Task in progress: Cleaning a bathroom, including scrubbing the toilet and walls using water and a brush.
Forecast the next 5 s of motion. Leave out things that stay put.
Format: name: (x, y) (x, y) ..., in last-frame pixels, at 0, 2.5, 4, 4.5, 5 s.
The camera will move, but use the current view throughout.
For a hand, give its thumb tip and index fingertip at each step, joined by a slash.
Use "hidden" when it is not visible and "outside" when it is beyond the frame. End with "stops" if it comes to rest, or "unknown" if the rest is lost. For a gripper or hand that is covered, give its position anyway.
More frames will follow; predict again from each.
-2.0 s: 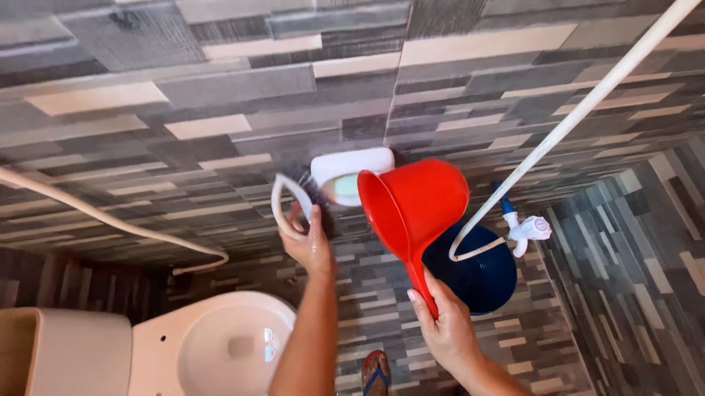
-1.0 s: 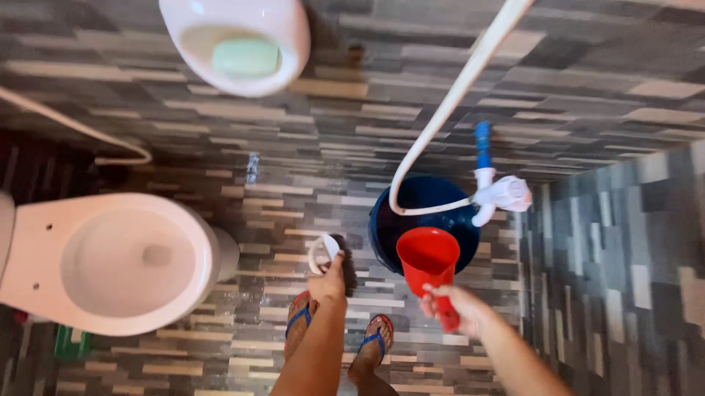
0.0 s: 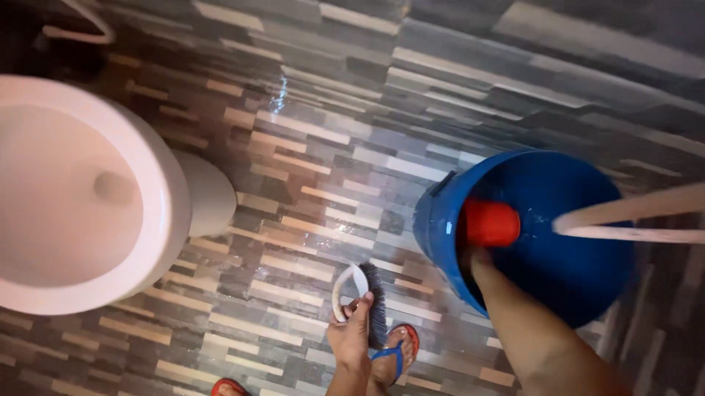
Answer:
red plastic water dipper: (488, 224) (128, 383) outside outside outside
white scrub brush with loop handle: (358, 295) outside outside outside outside
left hand: (366, 297)/(357, 304) outside outside outside outside
right hand: (470, 248)/(472, 255) outside outside outside outside

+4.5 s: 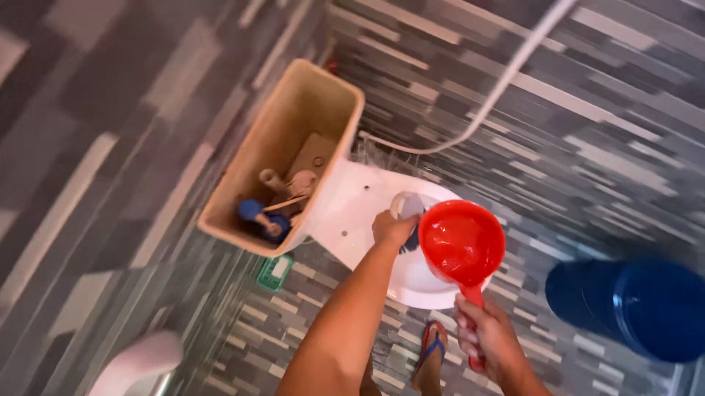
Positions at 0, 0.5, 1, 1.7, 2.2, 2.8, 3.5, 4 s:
red plastic water dipper: (462, 245) (528, 285) (478, 267) (431, 220) (506, 265) (540, 289) (506, 292) (413, 259)
white scrub brush with loop handle: (408, 215) (370, 271) (341, 209) (325, 211) stops
left hand: (418, 217)/(401, 222) (356, 263)/(356, 270) (349, 227)/(330, 214) (344, 191)/(353, 187) (465, 216)/(465, 222) (474, 244)/(478, 242) (403, 279)/(402, 266) (341, 227)/(336, 222)
right hand: (462, 301)/(465, 318) (520, 337)/(509, 347) (479, 316)/(472, 328) (431, 267)/(431, 274) (501, 316)/(497, 323) (538, 337)/(541, 335) (508, 342)/(500, 336) (423, 313)/(415, 308)

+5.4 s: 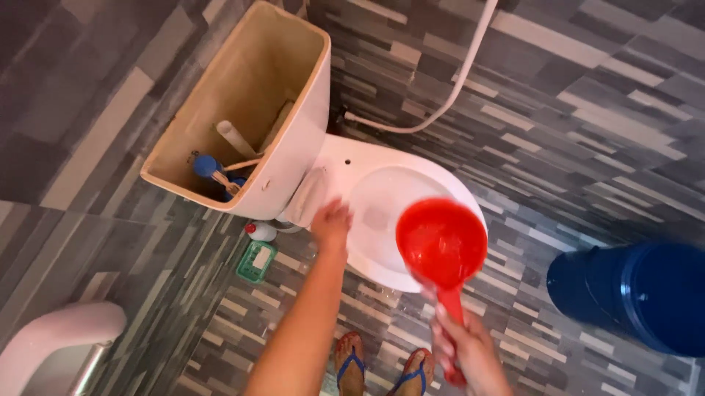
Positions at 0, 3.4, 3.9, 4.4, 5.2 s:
red plastic water dipper: (442, 244) hidden outside outside hidden
white scrub brush with loop handle: (308, 196) outside outside (435, 22) hidden
left hand: (345, 209)/(340, 200) outside/(681, 66) outside (468, 42)/(402, 45) outside

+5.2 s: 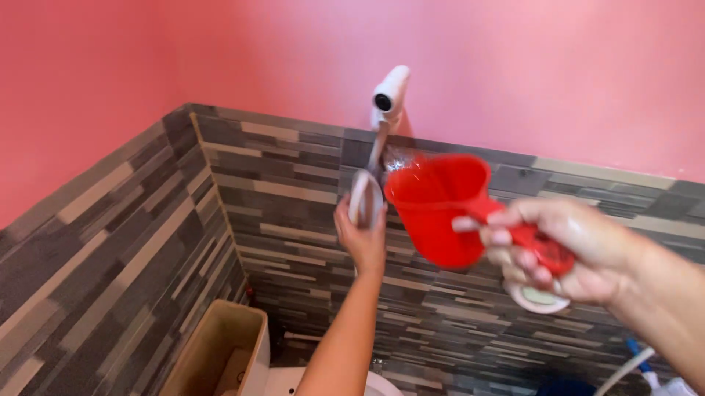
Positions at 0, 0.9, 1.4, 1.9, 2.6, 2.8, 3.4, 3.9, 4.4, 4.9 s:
red plastic water dipper: (441, 209) (436, 324) (424, 325) (389, 358) (314, 393) outside outside outside outside outside
white scrub brush with loop handle: (367, 200) (339, 266) (270, 351) (282, 395) outside outside outside outside stops
left hand: (384, 207)/(349, 195) (353, 272)/(328, 266) (254, 363)/(256, 354) outside outside outside outside outside/(314, 394) outside outside
right hand: (502, 224)/(465, 233) (485, 375)/(496, 395) (449, 376)/(433, 374) outside outside outside outside outside outside outside

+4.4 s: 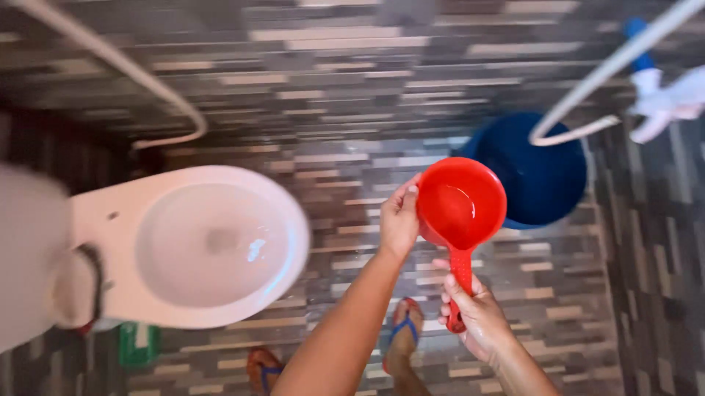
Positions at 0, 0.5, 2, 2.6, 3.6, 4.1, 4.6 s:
red plastic water dipper: (460, 205) (541, 177) (529, 165) (564, 212) (561, 211) (598, 186) (594, 199)
white plastic faucet knob: (675, 100) (675, 100) (675, 100) (675, 100) (673, 89) (689, 89) (697, 84)
left hand: (413, 188)/(421, 179) (435, 217)/(440, 213) (467, 216)/(470, 209) (531, 220)/(498, 200) (536, 224)/(520, 182) (569, 201)/(561, 158) (568, 212)/(562, 170)
right hand: (447, 280)/(436, 266) (549, 199)/(523, 204) (542, 196)/(530, 211) (576, 271)/(566, 286) (668, 71)/outside (684, 98)/outside (685, 99)/outside

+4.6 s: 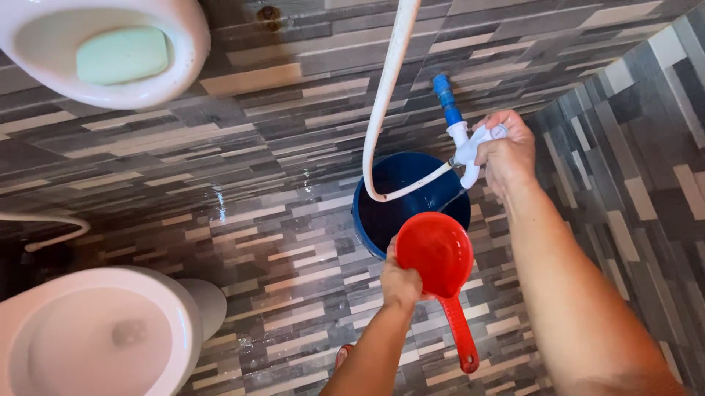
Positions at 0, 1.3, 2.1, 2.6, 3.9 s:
red plastic water dipper: (434, 256) (365, 290) outside outside outside
left hand: (413, 274)/(404, 232) (344, 312)/(328, 281) outside outside outside
right hand: (477, 155)/(489, 126) (395, 302)/(381, 338) outside outside outside

